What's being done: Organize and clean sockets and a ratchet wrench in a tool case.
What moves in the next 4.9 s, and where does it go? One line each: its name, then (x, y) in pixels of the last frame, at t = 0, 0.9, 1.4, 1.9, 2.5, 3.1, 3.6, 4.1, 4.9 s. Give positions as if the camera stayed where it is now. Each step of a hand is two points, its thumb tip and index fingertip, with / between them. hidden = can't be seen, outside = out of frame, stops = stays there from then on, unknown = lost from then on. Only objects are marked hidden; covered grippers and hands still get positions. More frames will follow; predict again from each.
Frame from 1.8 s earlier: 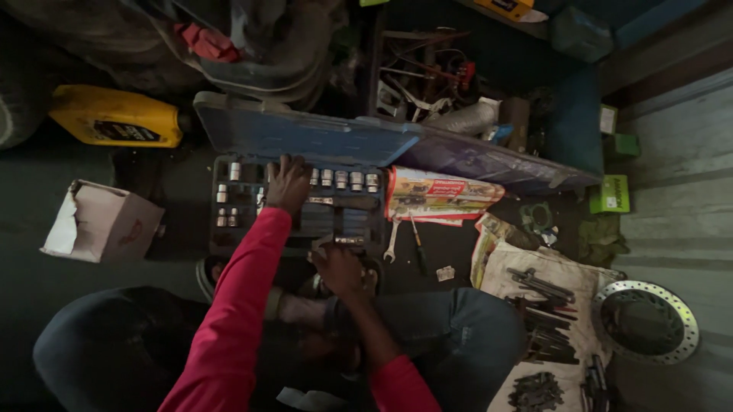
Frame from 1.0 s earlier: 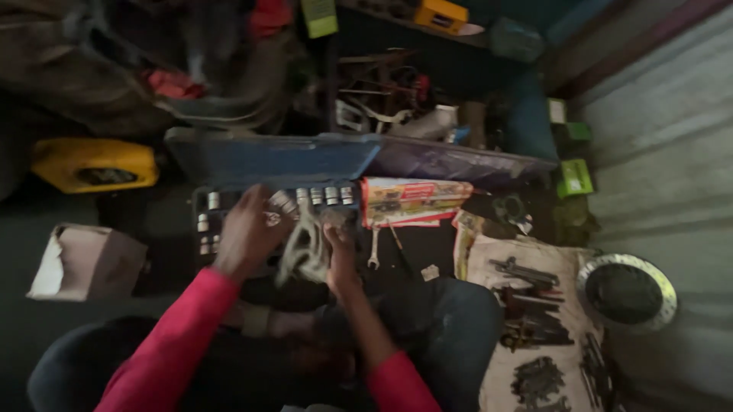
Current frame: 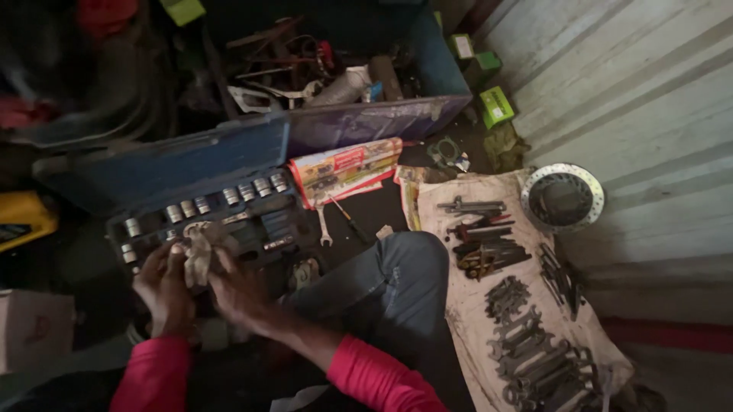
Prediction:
dirty off-white rag: (200, 252) (224, 242) (221, 234) (199, 241) (209, 235) (203, 242) (198, 239) (198, 278) (198, 246)
left hand: (178, 250)/(178, 241) (192, 259)/(187, 250) (218, 260)/(204, 255) (203, 269)/(187, 248) (206, 264)/(192, 251) (203, 265)/(192, 244) (166, 253)/(157, 240) (179, 244)/(205, 253) (167, 253)/(173, 245)
right hand: (216, 289)/(205, 270) (238, 233)/(238, 237) (221, 245)/(223, 225) (209, 261)/(203, 235) (206, 251)/(212, 224) (204, 255)/(207, 237) (196, 259)/(202, 239) (205, 284)/(193, 259) (197, 260)/(194, 246)

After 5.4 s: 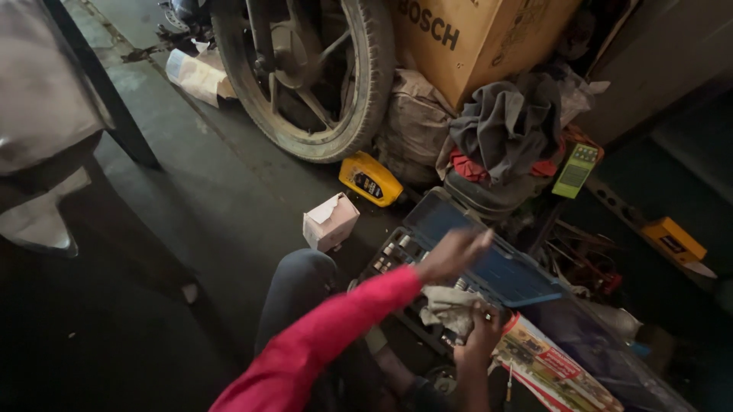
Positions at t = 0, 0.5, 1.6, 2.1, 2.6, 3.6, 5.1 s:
dirty off-white rag: (451, 308) (456, 304) (445, 308) (449, 313) (467, 299) (491, 348) (478, 358)
chrome socket: (486, 238) hidden (453, 284) (456, 295) (458, 288) (435, 245) hidden
right hand: (475, 302)/(479, 302) (484, 299)/(490, 292) (462, 300)/(469, 298) (459, 298)/(468, 298) (464, 298)/(474, 301) (529, 345)/(521, 346) (508, 350)/(501, 359)

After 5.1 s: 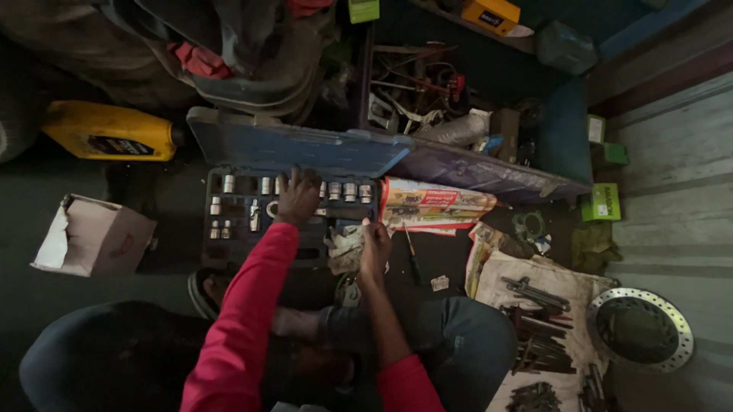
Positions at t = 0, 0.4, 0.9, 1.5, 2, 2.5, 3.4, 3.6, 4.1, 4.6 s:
dirty off-white rag: (346, 247) (341, 222) (332, 223) (289, 255) (331, 217) (331, 221) (289, 240) (280, 241) (301, 231) (320, 227)
chrome socket: (322, 189) (318, 187) (284, 202) (270, 210) (244, 205) (301, 240) (267, 202) (259, 203) (278, 208) (269, 209)
left hand: (315, 190)/(317, 179) (320, 199)/(317, 176) (295, 213)/(281, 203) (275, 209)/(272, 210) (250, 202)/(243, 209) (309, 247)/(298, 235) (271, 206)/(269, 206) (262, 205)/(260, 205) (281, 216)/(279, 208) (273, 214)/(271, 203)
right hand: (367, 221)/(366, 233) (369, 223)/(368, 225) (372, 218)/(371, 213) (308, 235)/(315, 228) (356, 206)/(349, 196) (352, 202)/(352, 206) (295, 237)/(300, 216) (287, 249)/(289, 226) (311, 230)/(307, 221) (345, 211)/(336, 204)

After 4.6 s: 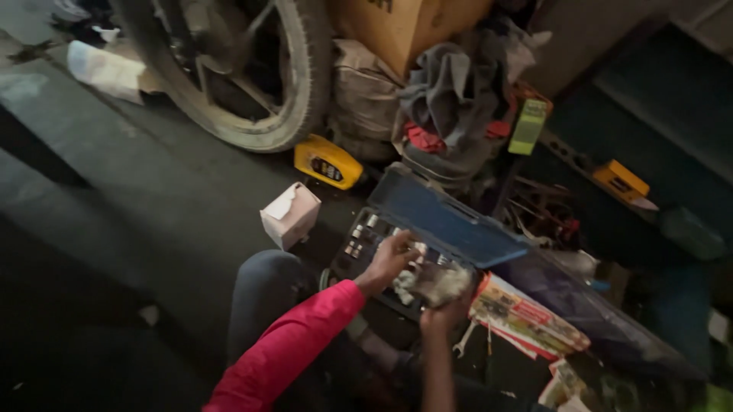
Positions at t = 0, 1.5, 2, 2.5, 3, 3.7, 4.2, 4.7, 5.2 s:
dirty off-white rag: (435, 284) (417, 263) (416, 265) (416, 270) (427, 277) (516, 321) (500, 322) stops
chrome socket: (417, 248) hidden hidden hidden hidden (431, 247) (431, 261) hidden hidden
left hand: (421, 252)/(421, 244) (415, 239)/(411, 255) (416, 243)/(420, 252) (420, 255)/(418, 251) (404, 254)/(403, 239) (433, 253)/(430, 248) (426, 260)/(430, 250) (439, 265)/(448, 250) (450, 269)/(455, 255)
right hand: (462, 281)/(456, 272) (412, 277)/(419, 260) (408, 278)/(415, 260) (423, 282)/(416, 273) (454, 284)/(448, 275) (551, 334)/(539, 311) (532, 335)/(524, 317) (531, 337)/(523, 317) (526, 338)/(519, 320)

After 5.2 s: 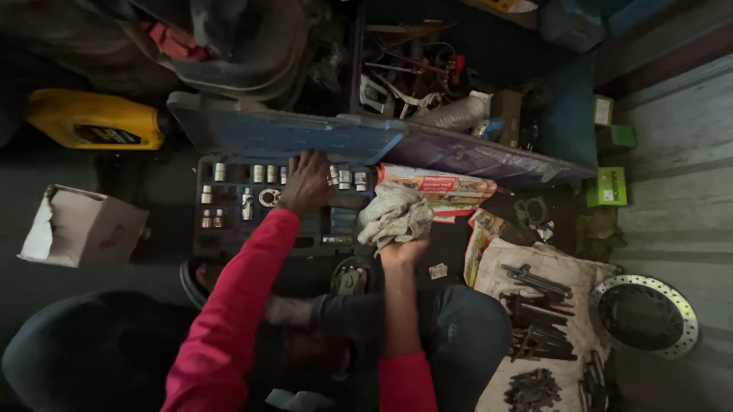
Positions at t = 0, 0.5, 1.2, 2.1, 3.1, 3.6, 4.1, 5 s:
dirty off-white rag: (394, 215) (362, 206) (329, 218) (286, 222) (281, 233) (299, 212) (328, 208) (379, 227)
chrome socket: (331, 176) (337, 174) (295, 193) (274, 196) hidden hidden (293, 207) (305, 185)
left hand: (329, 182)/(327, 163) (330, 182)/(329, 164) (284, 198)/(290, 176) (258, 192)/(272, 196) (258, 197)/(272, 202) (288, 200)/(282, 206) (286, 195)/(283, 208) (317, 194)/(298, 175)
right hand: (426, 216)/(416, 200) (374, 203)/(374, 188) (353, 200)/(350, 186) (285, 221)/(289, 207) (283, 226)/(278, 208) (305, 210)/(304, 201) (344, 197)/(339, 194) (411, 216)/(396, 201)

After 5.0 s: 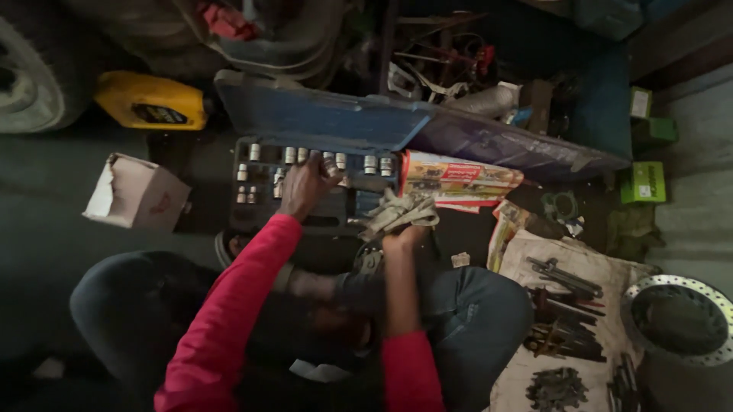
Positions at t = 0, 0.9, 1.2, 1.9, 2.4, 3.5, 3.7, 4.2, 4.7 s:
dirty off-white rag: (400, 214) (396, 219) (392, 222) (391, 211) (312, 212) (287, 226) (287, 228) (292, 228) (298, 223)
chrome socket: (330, 169) (357, 161) (354, 162) (348, 163) stops
left hand: (341, 178)/(323, 159) (354, 171)/(356, 156) (366, 170)/(366, 154) (357, 175)/(363, 156) (298, 187)/(312, 186) (283, 189)/(289, 177) (281, 190)/(292, 183) (281, 193)/(287, 187) (287, 194)/(293, 191)
right hand: (432, 204)/(418, 189) (426, 212)/(415, 198) (420, 217)/(413, 204) (420, 203)/(410, 190) (320, 208)/(322, 190) (289, 230)/(283, 211) (288, 229)/(280, 209) (293, 228)/(287, 195) (294, 224)/(296, 199)

